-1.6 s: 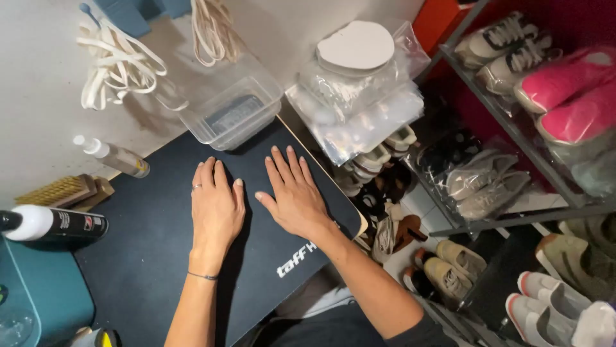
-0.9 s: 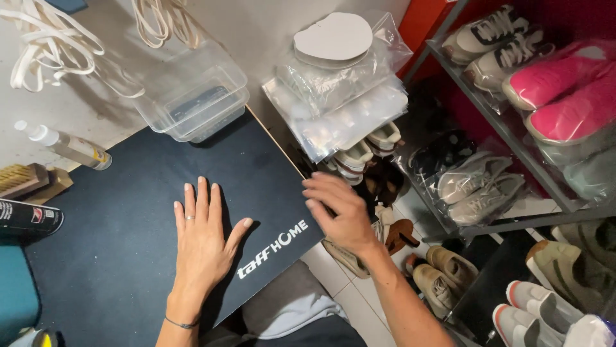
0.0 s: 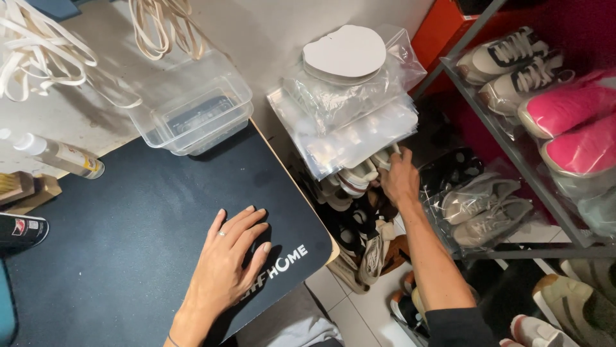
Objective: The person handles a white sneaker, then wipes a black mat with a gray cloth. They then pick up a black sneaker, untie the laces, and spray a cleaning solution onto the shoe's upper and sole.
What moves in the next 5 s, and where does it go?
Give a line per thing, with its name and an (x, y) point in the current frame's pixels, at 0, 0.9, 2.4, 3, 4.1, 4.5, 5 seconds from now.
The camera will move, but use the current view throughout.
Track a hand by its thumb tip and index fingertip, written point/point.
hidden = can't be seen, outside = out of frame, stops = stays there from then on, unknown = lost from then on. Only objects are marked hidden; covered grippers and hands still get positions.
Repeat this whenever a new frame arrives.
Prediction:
white sneaker with brown stripe: (385, 157) (426, 217) (59, 334) (78, 322) (103, 308) (103, 314) (140, 294)
left hand: (268, 246)/(267, 227) (262, 257)/(261, 235) outside/(22, 285) outside/(50, 321) outside outside/(67, 308) outside/(95, 291)
right hand: (380, 169)/(392, 162) (448, 266)/(461, 261) (100, 336)/(124, 254) (138, 318)/(145, 269) (189, 270)/(188, 292) (126, 345)/(139, 278) outside/(228, 239)

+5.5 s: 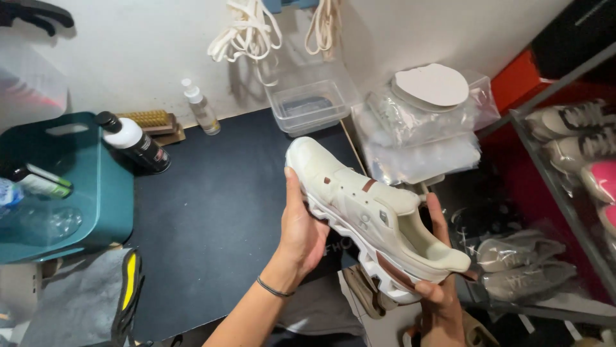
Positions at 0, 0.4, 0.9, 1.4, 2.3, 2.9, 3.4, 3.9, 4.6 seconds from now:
white sneaker with brown stripe: (371, 218) (458, 211) (494, 231) (469, 198) (454, 178) (441, 188) stops
gray and yellow cloth: (87, 301) (87, 301) (87, 301) (87, 301) (87, 301) (87, 301) (87, 301) (49, 303) (109, 286)
left hand: (287, 172)/(318, 165) (412, 167)/(403, 168) (422, 191)/(422, 181) (418, 198)/(410, 184) (420, 198)/(408, 184) (410, 182)/(406, 185) (164, 257)/(150, 248) (47, 307)/(52, 301) (82, 295)/(48, 288)
right hand: (414, 284)/(434, 197) (480, 263)/(501, 242) (495, 258)/(528, 267) (456, 207)/(489, 210) (433, 176)/(461, 176) (456, 184)/(478, 185) (327, 190)/(331, 186) (147, 266)/(148, 271) (120, 268)/(124, 277)

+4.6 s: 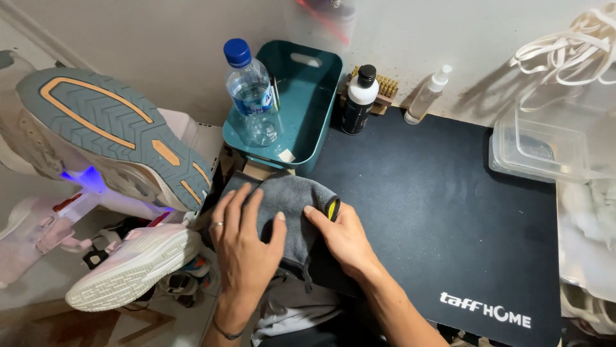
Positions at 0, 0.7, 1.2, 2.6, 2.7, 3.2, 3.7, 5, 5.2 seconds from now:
gray and yellow cloth: (287, 214) (360, 242) (398, 245) (263, 274) (266, 279) (290, 236) (270, 237) stops
gray and yellow cloth: (237, 185) (237, 185) (237, 185) (249, 205) (281, 204) (432, 191) (442, 185) (549, 225) (564, 232)
left hand: (277, 213)/(260, 192) (343, 209)/(373, 219) (386, 212)/(420, 220) (227, 244)/(230, 234) (231, 244)/(233, 232) (286, 215)/(267, 192) (403, 245)/(393, 200) (404, 240)/(392, 195) (406, 236)/(392, 197)
right hand: (306, 207)/(302, 215) (386, 220)/(368, 212) (424, 217)/(403, 210) (276, 225)/(287, 219) (303, 223)/(319, 223) (406, 223)/(404, 192) (404, 192)/(408, 162) (504, 224)/(514, 199) (505, 211)/(541, 198)

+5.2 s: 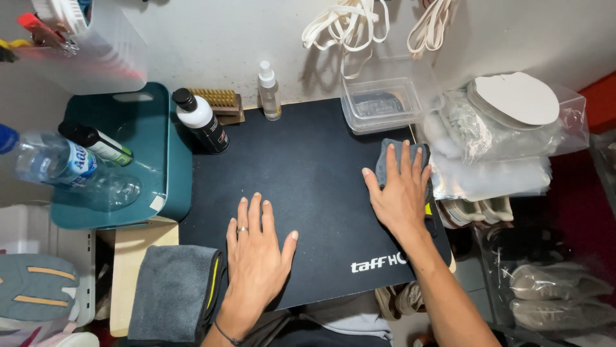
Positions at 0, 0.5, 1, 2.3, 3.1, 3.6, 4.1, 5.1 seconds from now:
gray and yellow cloth: (177, 293) (177, 293) (177, 293) (177, 293) (177, 293) (190, 277) (192, 278) (86, 316)
gray and yellow cloth: (404, 173) (330, 176) (275, 195) (271, 211) (253, 258) (320, 222) (250, 203) (181, 267)
left hand: (293, 233)/(267, 203) (289, 217)/(260, 180) (219, 207)/(224, 175) (221, 201)/(248, 177) (211, 195)/(247, 177) (164, 280)/(156, 261) (169, 283)/(117, 275) outside
right hand: (367, 170)/(391, 146) (307, 184)/(305, 157) (259, 213)/(237, 201) (280, 205)/(263, 201) (258, 254)/(241, 253) (324, 219)/(312, 213) (265, 185)/(251, 180) (185, 257)/(200, 252)

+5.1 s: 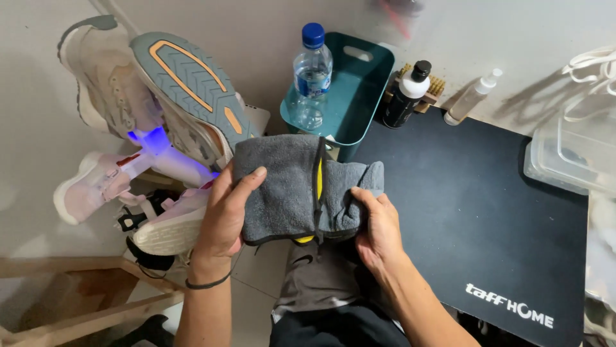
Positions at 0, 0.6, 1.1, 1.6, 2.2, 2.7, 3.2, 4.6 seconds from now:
gray and yellow cloth: (279, 189) (289, 194) (305, 200) (294, 183) (290, 191) stops
gray and yellow cloth: (348, 196) (341, 173) (349, 192) (361, 183) hidden hidden hidden hidden
black sneaker with white sole: hidden hidden hidden hidden hidden outside (542, 316) outside
black sneaker with white sole: hidden hidden hidden hidden (501, 332) (501, 332) (481, 330) outside
left hand: (267, 166)/(263, 146) (272, 168)/(272, 152) (303, 178)/(298, 162) (337, 204)/(335, 184) (568, 321)/(546, 316) outside/(597, 330) (589, 346)/(585, 323) (560, 317)/(542, 278)
right hand: (355, 190)/(361, 194) (332, 196)/(331, 187) (325, 198)/(346, 175) (353, 207)/(350, 195) outside outside/(473, 340) (457, 339)/(457, 338) outside

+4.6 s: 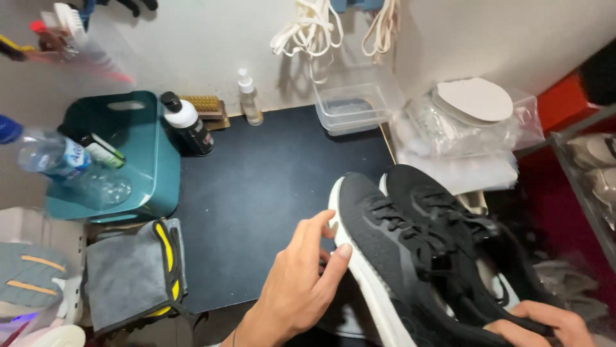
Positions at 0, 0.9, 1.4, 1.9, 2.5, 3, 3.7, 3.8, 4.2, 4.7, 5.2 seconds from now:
black sneaker with white sole: (399, 258) (229, 209) (235, 208) (235, 208) (235, 208) (235, 209) (294, 188) stops
black sneaker with white sole: (462, 241) (279, 194) (288, 194) (290, 194) (273, 189) (273, 189) (463, 189) (507, 221) (457, 296) (394, 277) (384, 265)
left hand: (345, 247)/(338, 218) (216, 215)/(203, 187) (221, 198)/(226, 178) (281, 179)/(275, 181) (232, 236)/(220, 184) (219, 213)/(206, 189) (503, 267)/(486, 226) (502, 275)/(492, 225) (449, 273)/(453, 256) (437, 270)/(435, 261) (432, 268)/(433, 259)
right hand: (495, 324)/outside (270, 276)/(276, 250) (311, 207)/(300, 173) (302, 171)/(302, 169) (275, 199)/(268, 186) (245, 210)/(234, 178) (505, 227)/(519, 164) (549, 234)/(567, 195) (481, 309)/(481, 300) (403, 283)/(404, 281) (374, 292)/(384, 282)

